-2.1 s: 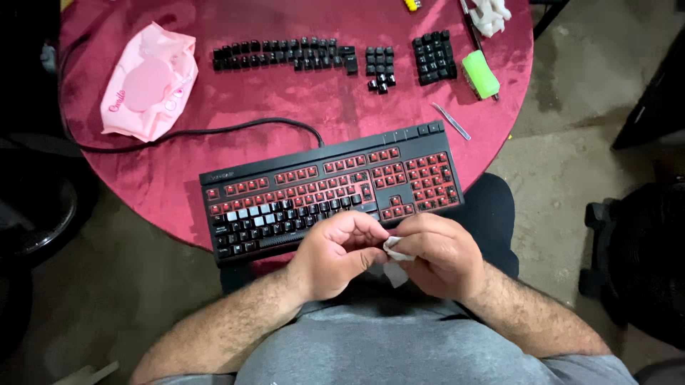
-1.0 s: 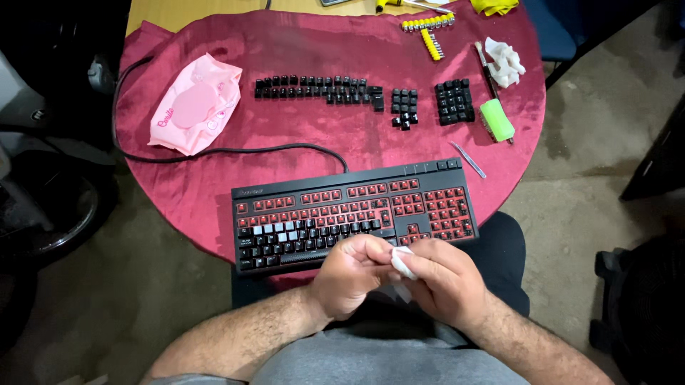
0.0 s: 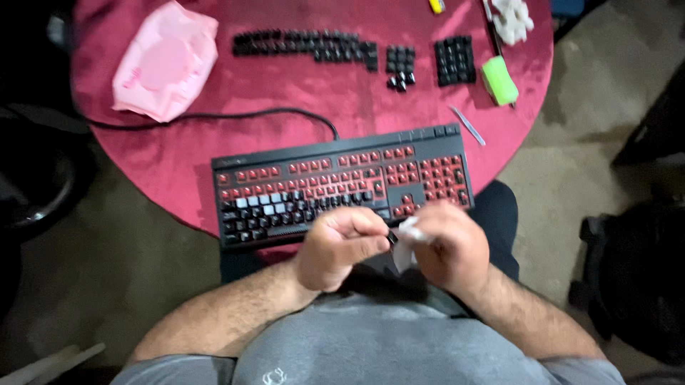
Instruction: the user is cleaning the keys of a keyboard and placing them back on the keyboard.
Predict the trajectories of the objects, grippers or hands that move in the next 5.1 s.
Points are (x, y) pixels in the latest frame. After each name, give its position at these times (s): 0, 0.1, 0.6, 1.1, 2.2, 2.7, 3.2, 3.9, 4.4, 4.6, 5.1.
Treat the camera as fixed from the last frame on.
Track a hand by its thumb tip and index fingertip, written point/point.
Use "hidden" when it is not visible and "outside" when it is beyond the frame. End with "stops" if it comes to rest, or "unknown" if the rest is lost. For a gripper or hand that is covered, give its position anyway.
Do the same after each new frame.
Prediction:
white wet wipe: (407, 237) (420, 232) (399, 251) (396, 257) (399, 259) (387, 240) (402, 241) (398, 260) (400, 263) (405, 258) (404, 260)
black keycap: (392, 237) (384, 231) (391, 242) hidden (390, 246) (389, 243) (389, 240) (299, 195) (306, 197) hidden hidden
left hand: (389, 242)/(382, 234) (384, 239)/(376, 221) (391, 246)/(385, 236) (394, 255)/(384, 243) (393, 260)/(379, 252) (390, 253)/(380, 246) (397, 251)/(394, 233) (293, 191)/(299, 189) (311, 200)/(308, 192) (309, 197)/(306, 196) (306, 195)/(302, 199)
right hand: (411, 232)/(407, 233) (424, 228)/(423, 221) (399, 261)/(396, 262) (397, 251)/(389, 253) (399, 262)/(394, 265) (393, 251)/(384, 237) (397, 239)/(396, 235) (394, 257)/(393, 253) (397, 268)/(394, 258) (405, 261)/(400, 254) (405, 265)/(400, 256)

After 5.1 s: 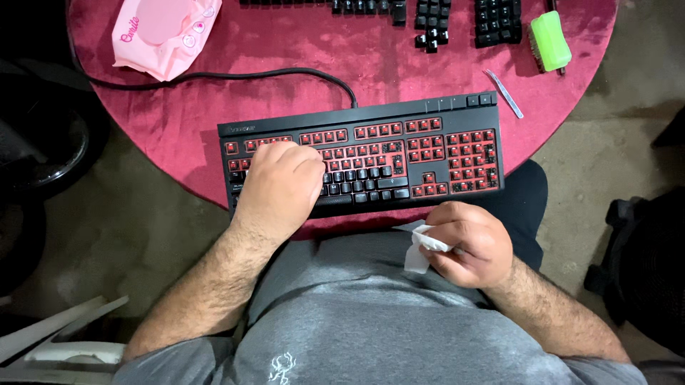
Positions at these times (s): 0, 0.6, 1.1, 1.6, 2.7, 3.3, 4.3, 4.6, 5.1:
white wet wipe: (425, 244) (424, 241) (462, 219) (466, 207) (468, 204) (434, 210) (451, 239) (432, 234) (433, 258)
black keycap: (336, 6) (336, 6) (336, 6) (336, 6) (357, 32) hidden (411, 214) (418, 228) (429, 249)
left hand: (320, 167)/(316, 172) (324, 176)/(315, 180) (326, 182)/(316, 170) (331, 38)/outside (347, 36)/(354, 35) (435, 205)/(434, 220) (407, 214)/(414, 216) (430, 242)/(430, 231) (433, 251)/(420, 252)
right hand: (425, 249)/(420, 239) (423, 249)/(419, 237) (441, 217)/(470, 222) (453, 215)/(482, 195) (463, 213)/(474, 197) (426, 214)/(429, 209) (447, 237)/(444, 236) (432, 236)/(428, 229) (426, 264)/(426, 261)

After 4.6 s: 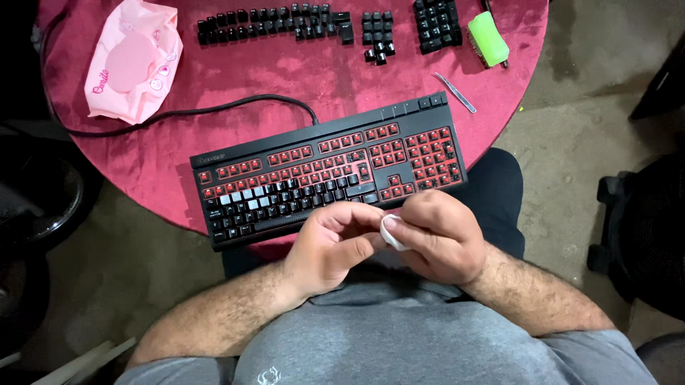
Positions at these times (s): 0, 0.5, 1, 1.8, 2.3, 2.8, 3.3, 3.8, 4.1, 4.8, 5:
white wet wipe: (391, 233) (397, 257) (399, 247) (392, 244) (393, 244) (394, 247) (390, 243) (386, 241) hidden hidden hidden
black keycap: (374, 229) (389, 248) (384, 241) (379, 235) (383, 239) (380, 238) (377, 234) hidden hidden hidden hidden
left hand: (391, 241)/(391, 231) (393, 249)/(384, 252) (387, 251)/(376, 243) (382, 243)/(378, 229) (386, 246)/(381, 241) (383, 246)/(374, 236) (384, 240)/(365, 241) (381, 249)/(370, 240) (391, 262)/(378, 253) (391, 251)/(394, 247) (372, 235)/(367, 230)
right hand: (392, 235)/(386, 229) (390, 263)/(391, 260) (398, 243)/(390, 247) (389, 240)/(386, 241) (389, 244)/(385, 248) (394, 240)/(385, 241) (385, 234)/(385, 242) (382, 245)/(376, 236) (381, 264)/(362, 233) (373, 301)/(353, 212) (368, 245)/(357, 201)

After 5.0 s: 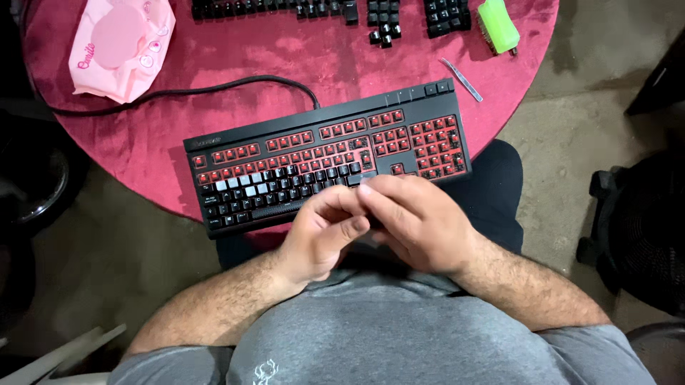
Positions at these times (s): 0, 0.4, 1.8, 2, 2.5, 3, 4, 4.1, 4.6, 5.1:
white wet wipe: hidden (426, 218) (450, 223) (449, 222) (436, 217) (428, 208) (436, 212) stops
black keycap: hidden (332, 199) hidden hidden hidden hidden (304, 167) stops
left hand: (375, 223)/(369, 219) (325, 202)/(329, 181) (305, 168)/(300, 173) (303, 169)/(299, 173) (304, 172)/(299, 173) (301, 179)/(301, 177) (324, 202)/(299, 161) (321, 203)/(285, 149) (323, 219)/(303, 167) (308, 212)/(268, 178)
right hand: (370, 234)/(360, 188) (436, 218)/(432, 217) (417, 229)/(416, 229) (415, 229)/(415, 229) (417, 232)/(409, 213) (416, 213)/(425, 208) (423, 217)/(433, 213) (422, 218)/(432, 213) (423, 213)/(428, 207) (423, 215)/(426, 208)

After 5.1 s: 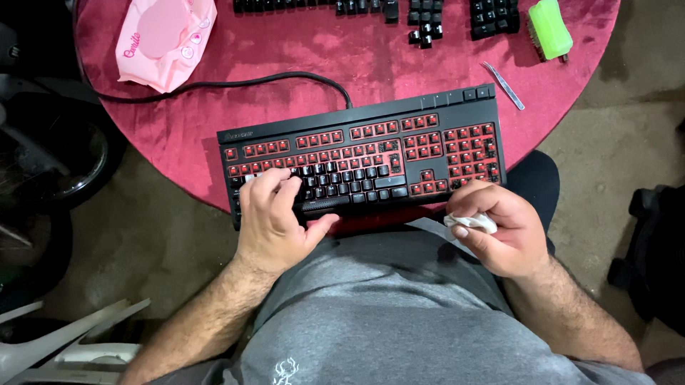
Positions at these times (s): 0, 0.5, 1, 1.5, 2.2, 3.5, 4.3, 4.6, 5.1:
white wet wipe: (469, 224) (468, 221) (487, 237) (489, 213) (513, 209) (421, 236) (460, 229) (425, 236) (412, 240)
black keycap: (340, 7) (340, 7) (340, 7) (340, 7) (337, 23) (409, 230) (419, 237) (410, 233) (397, 226)
left hand: (334, 212)/(297, 177) (335, 220)/(315, 182) (366, 247)/(354, 176) (350, 206)/(340, 162) (338, 32)/(337, 18) (403, 236)/(415, 221) (421, 246)/(427, 236) (420, 240)/(419, 239) (404, 232)/(402, 229)
right hand: (453, 227)/(456, 219) (455, 230)/(455, 214) (472, 236)/(476, 243) (484, 222)/(494, 208) (502, 222)/(521, 209) (422, 241)/(419, 239) (452, 247)/(458, 226) (418, 248)/(423, 238) (402, 251)/(409, 243)

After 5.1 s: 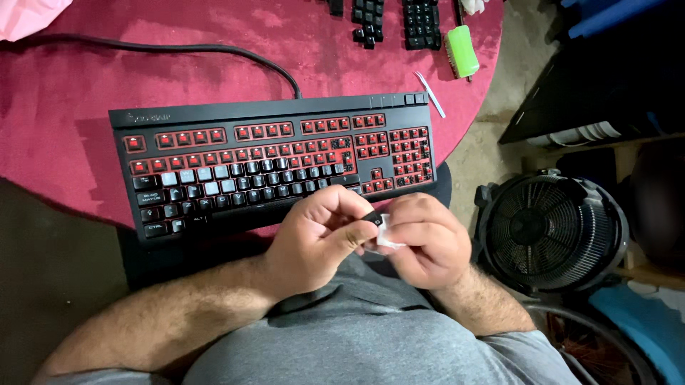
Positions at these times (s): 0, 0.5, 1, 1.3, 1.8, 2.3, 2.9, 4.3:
white wet wipe: (387, 233) (402, 227) (398, 228) (417, 221) (407, 240) (424, 207) (394, 218) (389, 225)
black keycap: (374, 219) (396, 234) (398, 226) (399, 221) (399, 236) (390, 212) hidden hidden
left hand: (379, 226)/(371, 223) (392, 241)/(389, 229) (395, 244)/(389, 236) (388, 236)/(382, 223) (392, 241)/(392, 236) (381, 215)/(384, 206) (386, 221)/(388, 217) (382, 235)/(370, 221)
right hand: (380, 246)/(382, 236) (395, 241)/(399, 232) (393, 241)/(397, 229) (410, 236)/(418, 224) (400, 247)/(402, 239) (421, 210)/(429, 202) (398, 218)/(393, 221) (400, 227)/(384, 222)

